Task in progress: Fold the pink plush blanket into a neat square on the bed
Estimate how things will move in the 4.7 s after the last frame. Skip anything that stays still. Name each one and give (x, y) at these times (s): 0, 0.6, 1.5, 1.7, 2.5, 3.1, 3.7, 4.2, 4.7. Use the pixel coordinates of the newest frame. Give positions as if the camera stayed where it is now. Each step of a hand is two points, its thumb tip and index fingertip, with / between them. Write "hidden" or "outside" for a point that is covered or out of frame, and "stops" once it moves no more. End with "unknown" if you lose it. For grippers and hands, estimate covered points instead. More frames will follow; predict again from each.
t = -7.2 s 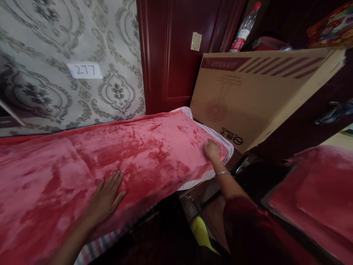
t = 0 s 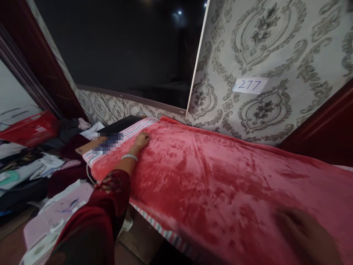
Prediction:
pink plush blanket: (226, 184) (222, 185) (219, 189) (216, 187) (213, 184) (214, 186) (214, 187) (216, 187) (221, 187)
left hand: (148, 139)/(151, 139) (147, 137)/(148, 138) (146, 131)/(147, 132) (145, 129)/(146, 130) (144, 126)/(142, 130) (144, 126)/(142, 131) (143, 125)/(142, 129) (146, 128)/(143, 132) (144, 119)/(141, 124)
right hand: (282, 211)/(277, 212) (211, 168)/(210, 168) (219, 164)/(216, 166) (222, 162)/(218, 164) (223, 164)/(217, 165) (217, 169)/(216, 170) (225, 167)/(223, 169) (229, 168)/(228, 169) (233, 165)/(231, 166)

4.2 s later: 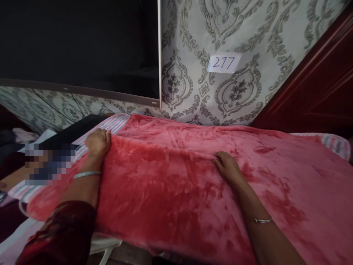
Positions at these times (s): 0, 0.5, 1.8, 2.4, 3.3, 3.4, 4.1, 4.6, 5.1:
pink plush blanket: (204, 184) (209, 185) (270, 232) (229, 189) (212, 175) (211, 174) (238, 188) (243, 189) (235, 185)
left hand: (110, 132)/(109, 137) (100, 123)/(99, 129) (104, 72)/(98, 79) (135, 120)/(132, 121) (110, 149)/(109, 155) (102, 164)/(101, 171) (101, 178)/(95, 186) (112, 172)/(97, 181) (116, 190)/(107, 197)
right hand: (213, 159)/(212, 160) (217, 156)/(215, 157) (309, 133)/(307, 133) (240, 134)/(242, 136) (225, 142)/(227, 142) (221, 146)/(219, 143) (214, 216)/(203, 204) (254, 178)/(245, 173) (245, 196)/(237, 191)

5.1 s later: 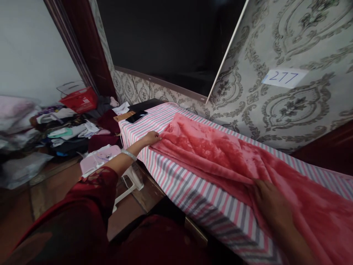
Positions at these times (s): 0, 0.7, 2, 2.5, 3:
pink plush blanket: (245, 169) (244, 165) (197, 151) (195, 149) (186, 146)
left hand: (162, 139)/(157, 140) (161, 141)/(156, 141) (156, 147)/(158, 141) (150, 139)/(153, 132) (140, 132)/(140, 127)
right hand: (252, 186)/(247, 183) (248, 174)/(245, 175) (181, 116)/(182, 117) (194, 117)/(196, 118) (181, 116)/(183, 120)

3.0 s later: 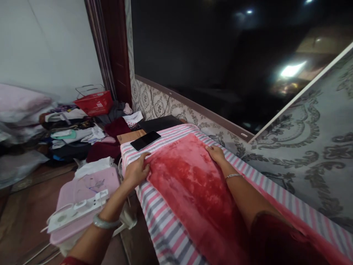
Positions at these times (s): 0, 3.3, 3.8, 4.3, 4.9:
pink plush blanket: (212, 202) hidden outside outside outside

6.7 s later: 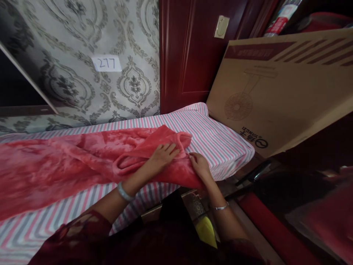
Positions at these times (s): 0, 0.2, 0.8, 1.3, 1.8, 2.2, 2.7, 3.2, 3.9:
pink plush blanket: (99, 158) (100, 159) (95, 160) (98, 161) (100, 160) (94, 163) (90, 170) (94, 167) (95, 162)
left hand: (170, 156)/(177, 154) (168, 150)/(173, 152) (179, 147)/(176, 148) (180, 153)/(177, 157) (171, 158)/(170, 161) (130, 172)/(131, 159) (123, 180)/(129, 171) (110, 162)/(111, 160) (123, 145)/(121, 140)
right hand: (190, 156)/(188, 154) (193, 159)/(190, 154) (181, 161)/(176, 161) (182, 153)/(181, 153) (188, 152)/(186, 151) (195, 146)/(196, 141) (197, 142)/(199, 136) (207, 139)/(208, 134) (211, 145)/(209, 141)

